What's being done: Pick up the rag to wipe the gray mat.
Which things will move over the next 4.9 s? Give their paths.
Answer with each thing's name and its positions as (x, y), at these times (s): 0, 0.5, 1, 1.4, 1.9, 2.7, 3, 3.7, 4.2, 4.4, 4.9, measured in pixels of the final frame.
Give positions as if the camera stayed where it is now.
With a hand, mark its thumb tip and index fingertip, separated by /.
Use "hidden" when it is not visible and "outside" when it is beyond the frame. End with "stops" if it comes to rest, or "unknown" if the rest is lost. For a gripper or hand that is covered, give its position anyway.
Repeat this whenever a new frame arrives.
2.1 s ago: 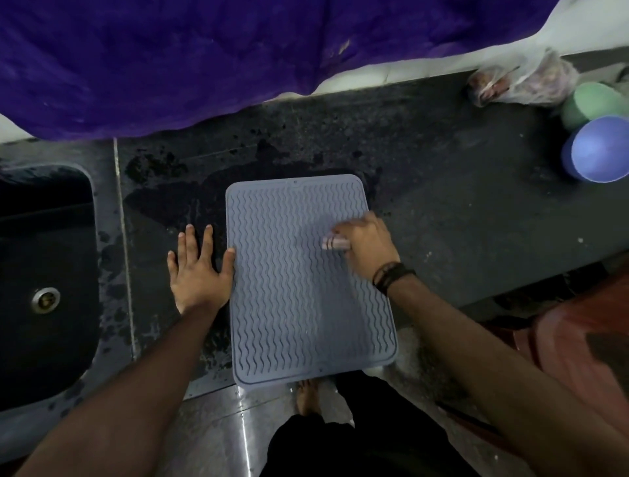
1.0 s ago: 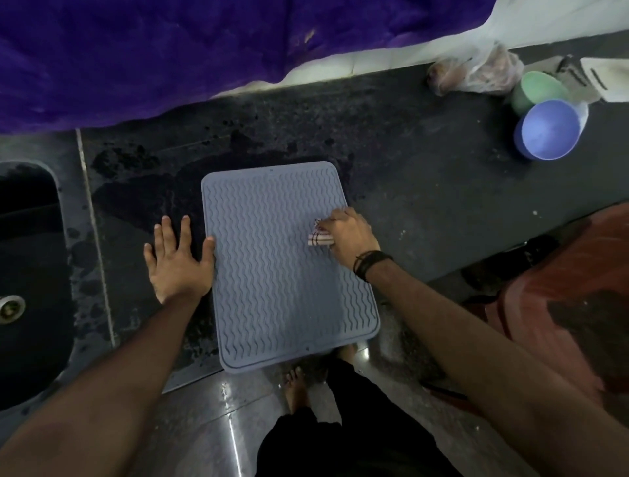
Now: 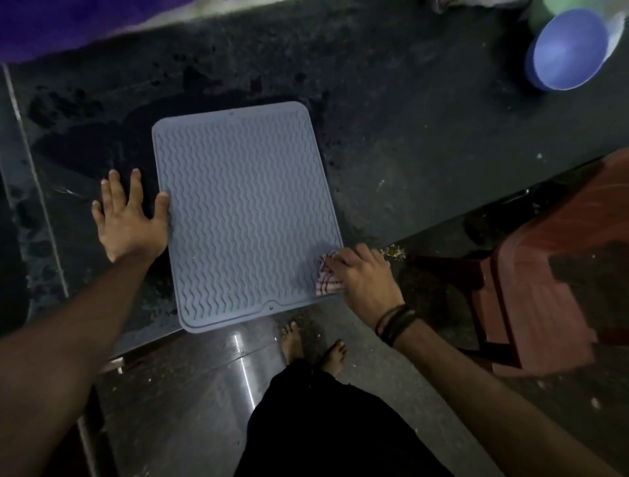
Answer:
checkered rag: (328, 275) (338, 271) (319, 239) (285, 283) (249, 281) (186, 253) (230, 309) (316, 239) (281, 192) (290, 216) (291, 154)
right hand: (348, 279)/(334, 265) (361, 277)/(348, 257) (346, 254)/(332, 231) (303, 278)/(286, 265) (264, 278)/(243, 264) (200, 251)/(184, 233) (247, 302)/(229, 294) (336, 257)/(321, 227) (296, 211)/(285, 184) (303, 232)/(289, 203) (305, 163)/(291, 135)

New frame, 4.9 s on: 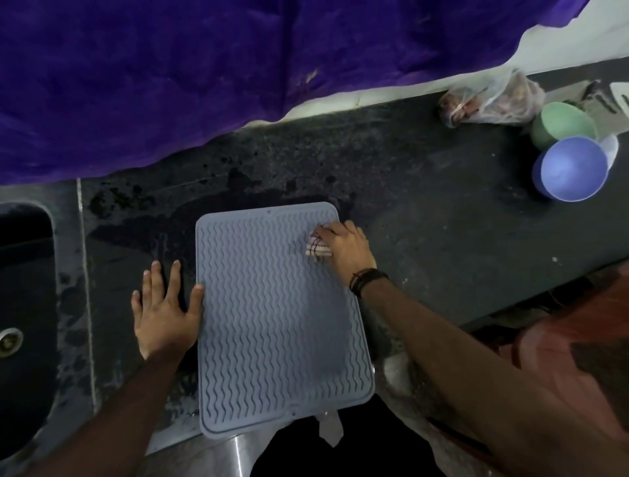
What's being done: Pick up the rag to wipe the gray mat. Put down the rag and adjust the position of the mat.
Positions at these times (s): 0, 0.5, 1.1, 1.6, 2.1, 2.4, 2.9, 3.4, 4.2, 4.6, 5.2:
checkered rag: (318, 245) (326, 291) (331, 237) (315, 237) (155, 223) (122, 157) (129, 193) stops
gray ribbed mat: (279, 315) (279, 315) (279, 315) (279, 315) (279, 315) (279, 315) (279, 315) (279, 320) (175, 319) (176, 321) (184, 327)
left hand: (198, 286)/(172, 264) (197, 285)/(172, 264) (196, 286)/(172, 264) (199, 287)/(173, 262) (151, 306)/(126, 284) (119, 297)/(102, 274) (159, 285)/(154, 270) (211, 290)/(213, 296) (94, 321)/(96, 324) (87, 332)/(89, 342) (85, 342)/(93, 346)
right hand: (333, 260)/(321, 233) (339, 300)/(326, 281) (346, 251)/(332, 228) (311, 234)/(308, 227) (143, 209)/(146, 215) (108, 184)/(124, 167) (200, 191)/(225, 187) (322, 254)/(343, 261) (223, 261)/(234, 263) (240, 265)/(243, 264) (243, 267)/(241, 267)

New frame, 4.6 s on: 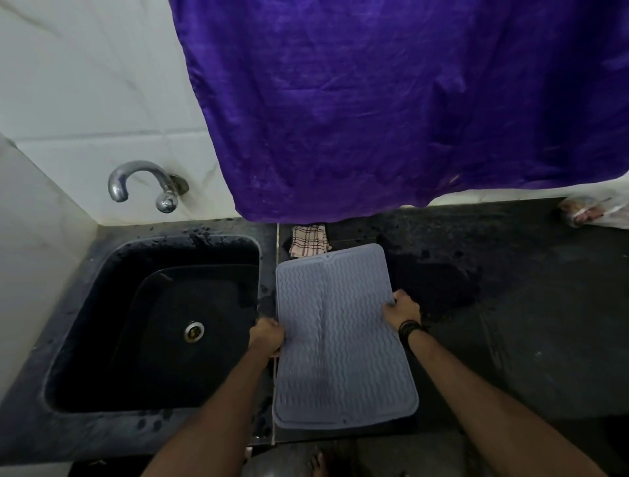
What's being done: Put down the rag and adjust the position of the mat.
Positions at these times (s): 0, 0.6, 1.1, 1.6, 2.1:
left hand: (277, 329)/(280, 336) (274, 336)/(277, 341) (272, 321)/(272, 319) (309, 301)/(293, 275) (303, 300)/(289, 274)
right hand: (391, 304)/(392, 304) (392, 307)/(388, 307) (392, 296)/(394, 295) (335, 280)/(350, 258) (303, 233)/(317, 230)

